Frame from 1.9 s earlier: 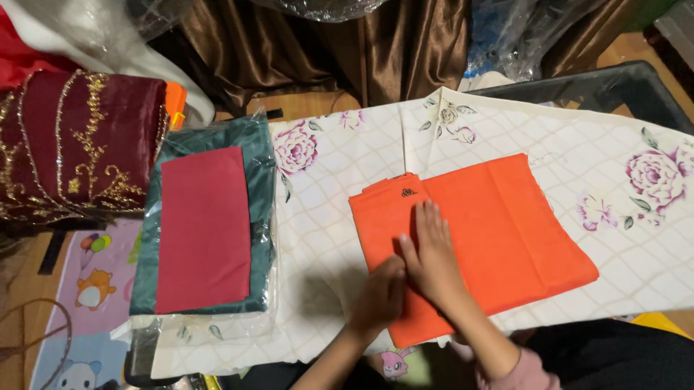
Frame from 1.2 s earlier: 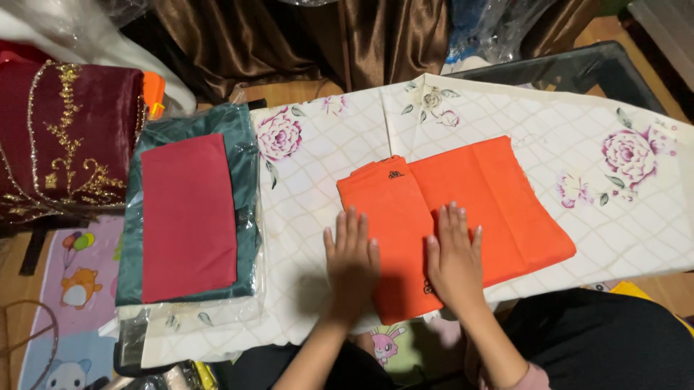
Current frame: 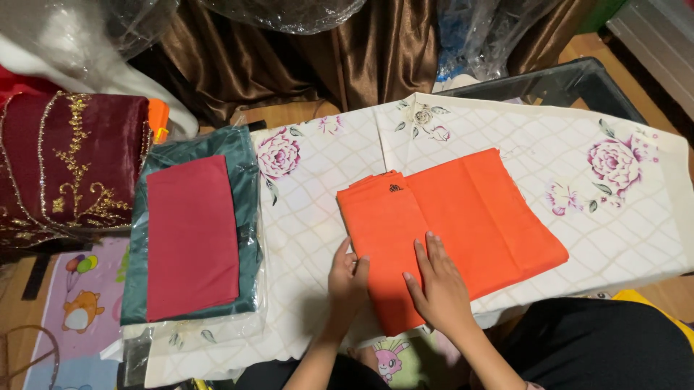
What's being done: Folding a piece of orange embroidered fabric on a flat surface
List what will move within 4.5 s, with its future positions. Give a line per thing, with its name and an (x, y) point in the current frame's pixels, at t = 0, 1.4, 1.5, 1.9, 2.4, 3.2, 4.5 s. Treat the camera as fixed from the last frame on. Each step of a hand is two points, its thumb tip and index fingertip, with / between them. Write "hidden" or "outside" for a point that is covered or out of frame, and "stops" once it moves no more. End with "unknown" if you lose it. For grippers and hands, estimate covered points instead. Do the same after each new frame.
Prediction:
orange embroidered fabric: (445, 233) (401, 237) (402, 239) (391, 254) (393, 255) (398, 245) (398, 245)
left hand: (365, 263)/(354, 238) (364, 260)/(380, 252) (358, 255)/(371, 249) (371, 263)/(366, 258) (370, 264)/(348, 245) (392, 266)/(383, 235) (406, 285)/(407, 254)
right hand: (407, 276)/(420, 242) (424, 270)/(398, 238) (428, 262)/(406, 234) (412, 256)/(412, 252) (417, 251)/(420, 252) (409, 241)/(415, 215) (405, 238)/(406, 208)

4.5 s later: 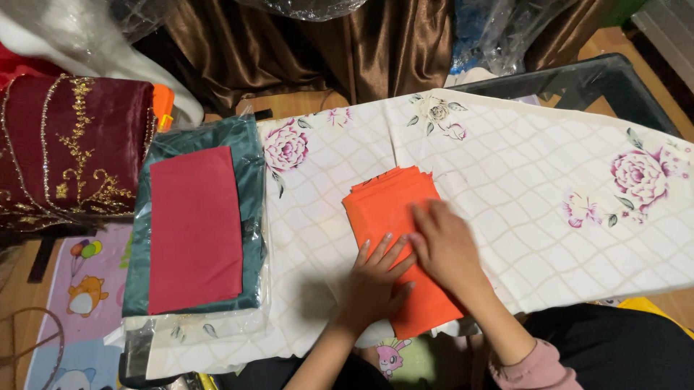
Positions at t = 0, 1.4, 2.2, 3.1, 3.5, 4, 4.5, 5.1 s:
left hand: (412, 284)/(414, 253) (412, 289)/(411, 253) (413, 282)/(397, 237) (425, 306)/(428, 278) (403, 272)/(407, 254) (399, 216)/(396, 189) (387, 213)/(366, 189) (411, 220)/(402, 190)
right hand: (412, 236)/(415, 206) (359, 208)/(344, 197) (396, 272)/(397, 238) (418, 268)/(417, 238) (427, 255)/(431, 230) (409, 220)/(406, 194) (426, 212)/(433, 188) (428, 201)/(434, 183)

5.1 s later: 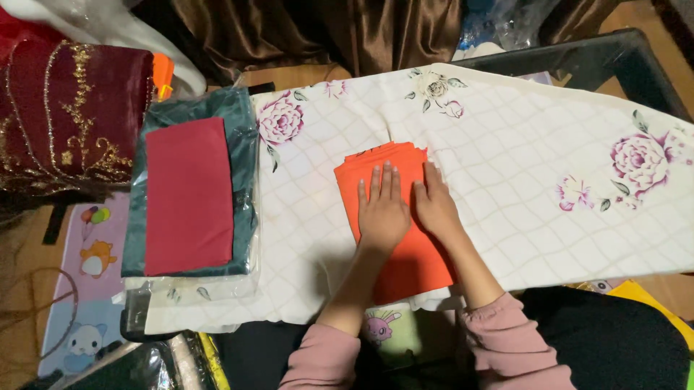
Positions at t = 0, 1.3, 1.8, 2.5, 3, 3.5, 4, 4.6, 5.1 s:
orange embroidered fabric: (399, 220) (399, 220) (407, 222) (404, 220) (405, 201) (382, 221) (383, 217) (370, 224) (370, 224)
left hand: (401, 200)/(395, 170) (390, 234)/(368, 204) (374, 213)/(374, 221) (389, 220)/(378, 218) (396, 216)/(382, 195) (398, 247)/(401, 241) (382, 243)/(386, 227) (370, 238)/(360, 208) (368, 220)/(358, 188)
right hand: (419, 182)/(427, 164) (398, 235)/(403, 203) (413, 228)/(412, 201) (437, 221)/(446, 195) (435, 224)/(439, 189) (479, 201)/(452, 212) (445, 229)/(475, 202) (382, 221)/(379, 195) (415, 198)/(416, 173)

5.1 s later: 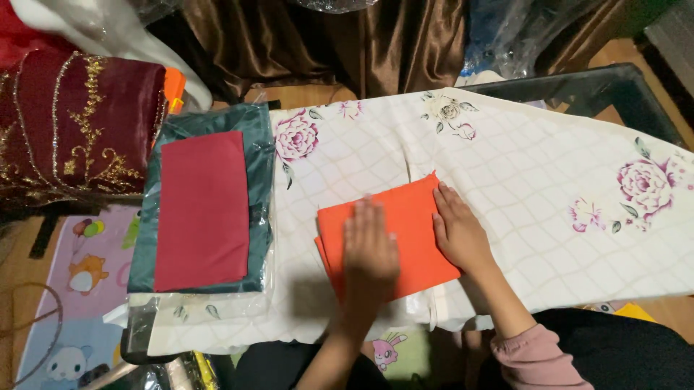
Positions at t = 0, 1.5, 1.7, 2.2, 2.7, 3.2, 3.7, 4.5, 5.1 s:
left hand: (391, 234)/(382, 203) (352, 234)/(343, 209) (343, 232)/(332, 209) (342, 233)/(332, 210) (423, 258)/(418, 229) (349, 257)/(335, 231) (382, 249)/(383, 224) (398, 245)/(401, 222) (371, 235)/(365, 208)
right hand: (434, 215)/(435, 189) (437, 200)/(434, 178) (451, 198)/(458, 171) (424, 249)/(420, 220) (438, 245)/(436, 216) (436, 243)/(432, 218) (393, 241)/(386, 218) (443, 215)/(437, 189) (414, 219)/(412, 187)

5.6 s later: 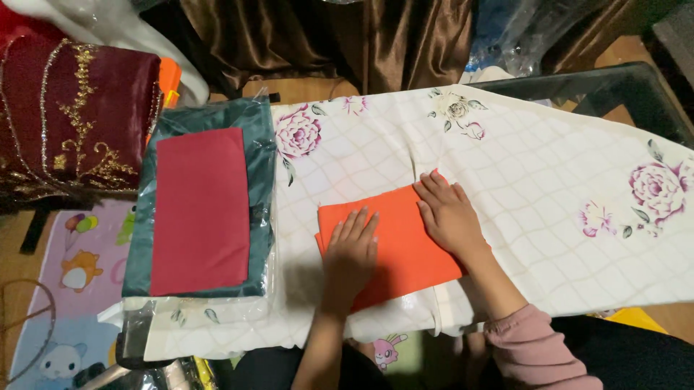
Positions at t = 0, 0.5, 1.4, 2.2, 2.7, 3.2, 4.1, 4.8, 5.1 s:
orange embroidered fabric: (397, 241) (397, 241) (411, 240) (404, 234) (405, 232) (405, 232) (405, 225) (382, 196) (326, 190)
left hand: (376, 239)/(378, 214) (359, 242)/(364, 222) (372, 248)/(355, 243) (334, 249)/(330, 234) (389, 263)/(386, 235) (372, 256)/(363, 227) (377, 255)/(369, 227) (350, 244)/(306, 220) (316, 250)/(284, 234)
right hand: (420, 204)/(416, 183) (409, 287)/(391, 266) (416, 193)/(402, 164) (431, 259)/(399, 249) (428, 276)/(397, 255) (405, 262)/(399, 241) (418, 242)/(414, 255) (409, 221)/(407, 204) (360, 204)/(361, 177)

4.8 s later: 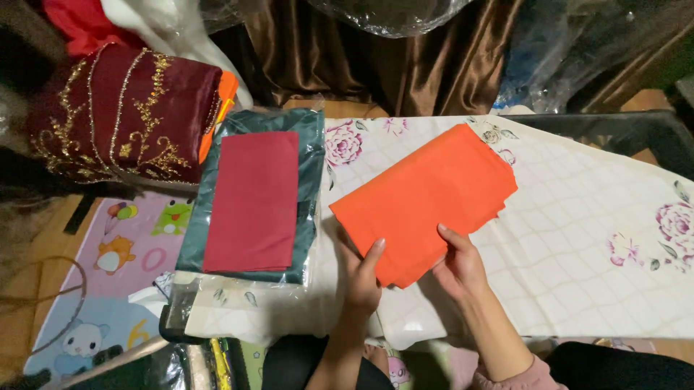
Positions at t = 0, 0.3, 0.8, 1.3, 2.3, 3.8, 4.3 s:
orange embroidered fabric: (423, 203) (373, 190) (290, 190) (254, 192) (244, 179) stops
left hand: (389, 242)/(348, 217) (357, 243)/(327, 227) (292, 254)/(275, 239) (258, 244)/(245, 236) (261, 230)/(201, 245) (281, 225)/(232, 216) (271, 221)/(235, 214)
right hand: (443, 231)/(442, 216) (403, 207)/(404, 184) (326, 199)/(319, 180) (288, 191)/(280, 173) (279, 176)/(289, 149) (239, 182)/(218, 167) (241, 143)/(227, 119)

